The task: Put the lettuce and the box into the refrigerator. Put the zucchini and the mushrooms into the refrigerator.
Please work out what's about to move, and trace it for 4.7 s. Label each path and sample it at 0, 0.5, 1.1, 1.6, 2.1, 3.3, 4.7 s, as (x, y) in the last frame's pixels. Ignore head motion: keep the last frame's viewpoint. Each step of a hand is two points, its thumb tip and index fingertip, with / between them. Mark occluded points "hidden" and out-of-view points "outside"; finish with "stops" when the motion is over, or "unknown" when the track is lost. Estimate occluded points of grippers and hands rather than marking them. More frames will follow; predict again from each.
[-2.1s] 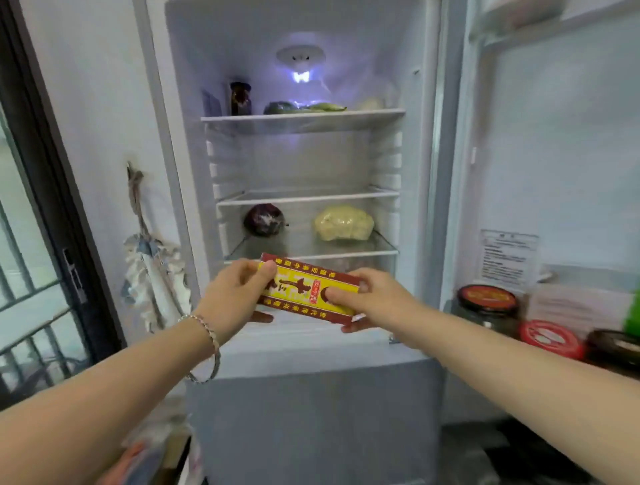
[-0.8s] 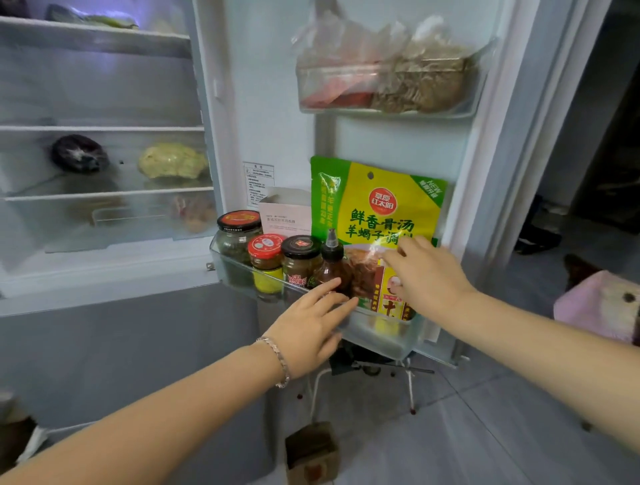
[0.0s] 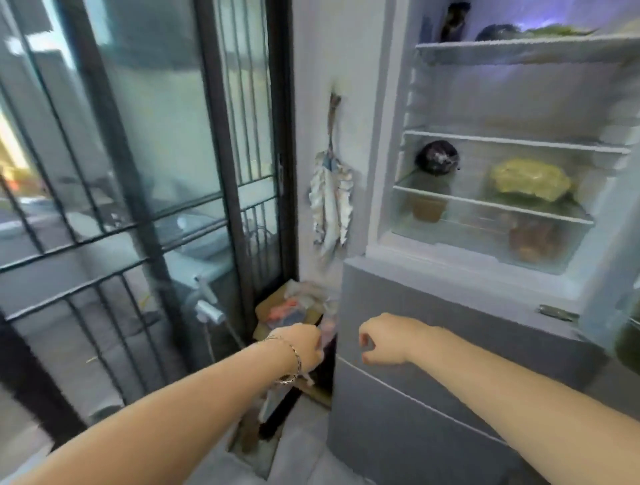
left hand: (320, 347)/(316, 346) outside unknown
right hand: (360, 354)/(362, 344) outside unknown

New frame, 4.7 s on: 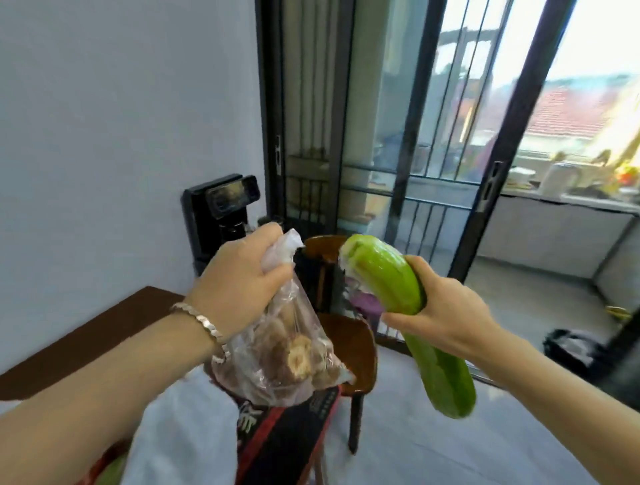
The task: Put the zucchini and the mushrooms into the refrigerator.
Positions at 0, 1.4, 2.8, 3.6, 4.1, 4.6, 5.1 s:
clear bag of mushrooms: (283, 348) outside hidden hidden hidden hidden hidden
left hand: (287, 257)/(272, 266) outside unknown

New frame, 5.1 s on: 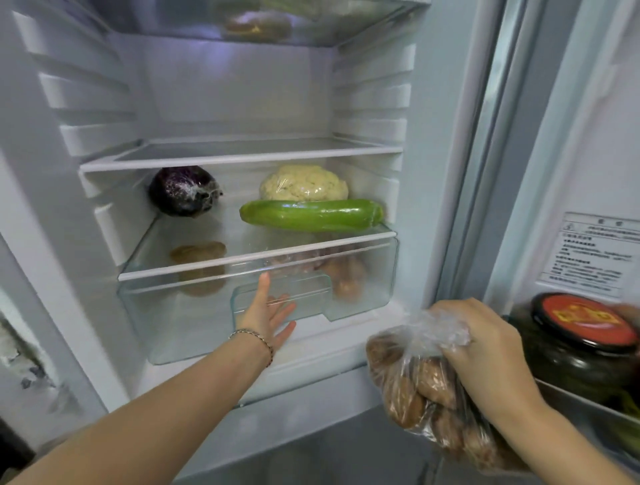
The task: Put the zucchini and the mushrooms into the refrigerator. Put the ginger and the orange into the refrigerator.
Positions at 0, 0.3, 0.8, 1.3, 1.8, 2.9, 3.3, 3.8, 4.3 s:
clear bag of mushrooms: (430, 395) (497, 458) outside (309, 308) (293, 363) (280, 352) (255, 399) hidden hidden
clear crisper drawer: (275, 300) (297, 352) (373, 444) (329, 474) (329, 474) (329, 474) (329, 474) (329, 474) hidden
left hand: (270, 272)/(285, 296) (284, 313)/(299, 342) (340, 404)/(343, 436) (232, 470)/(210, 427) (229, 427)/(205, 464) (225, 406)/(210, 421) (200, 457)/(206, 406) unknown
right hand: (425, 338)/(418, 324) (466, 369)/(467, 361) (563, 423)/(595, 420) (284, 224)/(263, 198) (288, 345)/(281, 322) (314, 337)/(286, 312) (273, 430)/(250, 436) outside unknown

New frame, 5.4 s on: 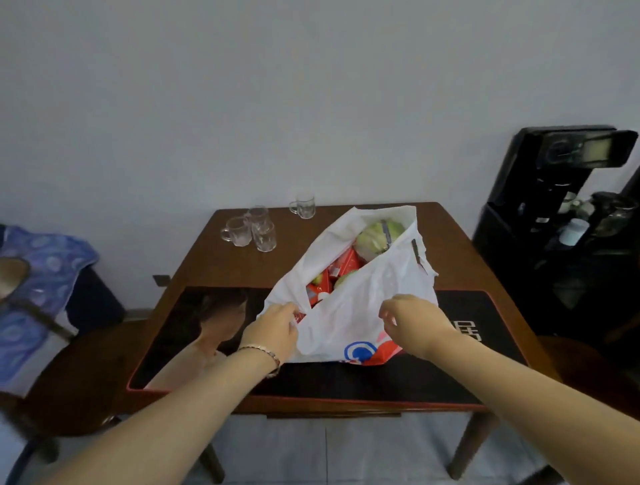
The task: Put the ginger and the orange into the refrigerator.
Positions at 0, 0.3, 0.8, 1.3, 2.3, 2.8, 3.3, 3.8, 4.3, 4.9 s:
plastic-wrapped ginger: hidden hidden (277, 317) (266, 331) (339, 301) (342, 326) (351, 304) outside hidden hidden
orange packet with pink edges: hidden (309, 290) (309, 290) (309, 290) (306, 293) (317, 285) (329, 244) outside hidden hidden
white plastic shopping bag: (352, 295) (352, 295) (350, 302) (342, 284) (335, 284) (335, 284) (335, 284) (335, 284) hidden hidden
left hand: (292, 318)/(299, 309) (315, 289)/(316, 283) (253, 284)/(278, 264) (250, 278)/(270, 266) (295, 309)/(317, 283) (298, 310)/(306, 291) (332, 250)/(327, 249) outside unknown
right hand: (384, 315)/(377, 310) (332, 290)/(330, 279) (364, 310)/(373, 306) (266, 342)/(272, 313) (332, 293)/(348, 291) (336, 311)/(348, 310) (345, 287)/(359, 287) outside unknown

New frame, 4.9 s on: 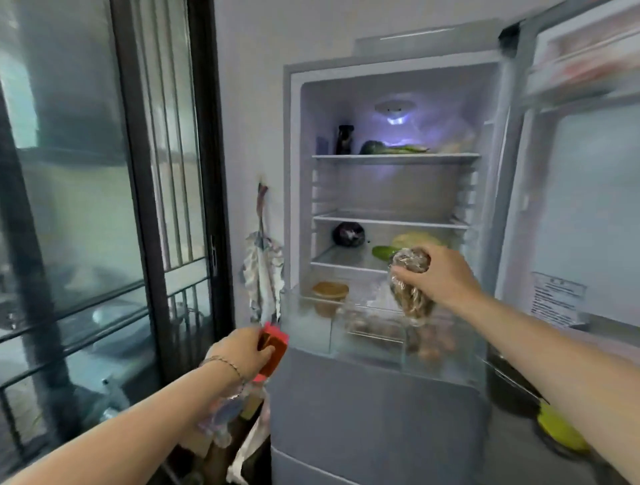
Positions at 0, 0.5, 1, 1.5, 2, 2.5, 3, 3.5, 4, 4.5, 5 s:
clear crisper drawer: (372, 335) (372, 335) (372, 335) (369, 332) (369, 319) (379, 294) stops
plastic-wrapped ginger: (411, 284) (335, 298) (326, 342) (340, 288) stops
orange packet with pink edges: (270, 352) (275, 328) (273, 320) (307, 344) (321, 322) (333, 299) (347, 304) (464, 374) outside outside outside
left hand: (274, 343)/(265, 345) (275, 322)/(272, 322) (275, 315)/(275, 314) (299, 358)/(292, 349) (323, 317)/(323, 312) (333, 296)/(332, 296) (348, 306)/(350, 304) (463, 373)/(479, 372) outside outside (447, 444)/(445, 439)
right hand: (388, 268)/(402, 255) (320, 279)/(327, 269) (307, 312)/(317, 305) (378, 339)/(429, 321) (363, 316)/(422, 311) (387, 294)/(425, 286) (373, 307)/(390, 295) (463, 388)/(478, 374) outside outside (509, 479)/(500, 450)

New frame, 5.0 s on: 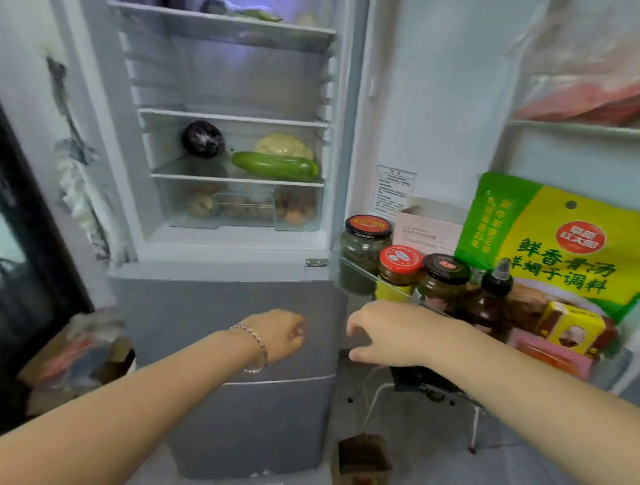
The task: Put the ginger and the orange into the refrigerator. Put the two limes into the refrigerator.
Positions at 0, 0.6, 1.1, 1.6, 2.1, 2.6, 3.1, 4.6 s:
left hand: (301, 334)/(301, 329) outside unknown
right hand: (344, 348)/(341, 326) outside unknown

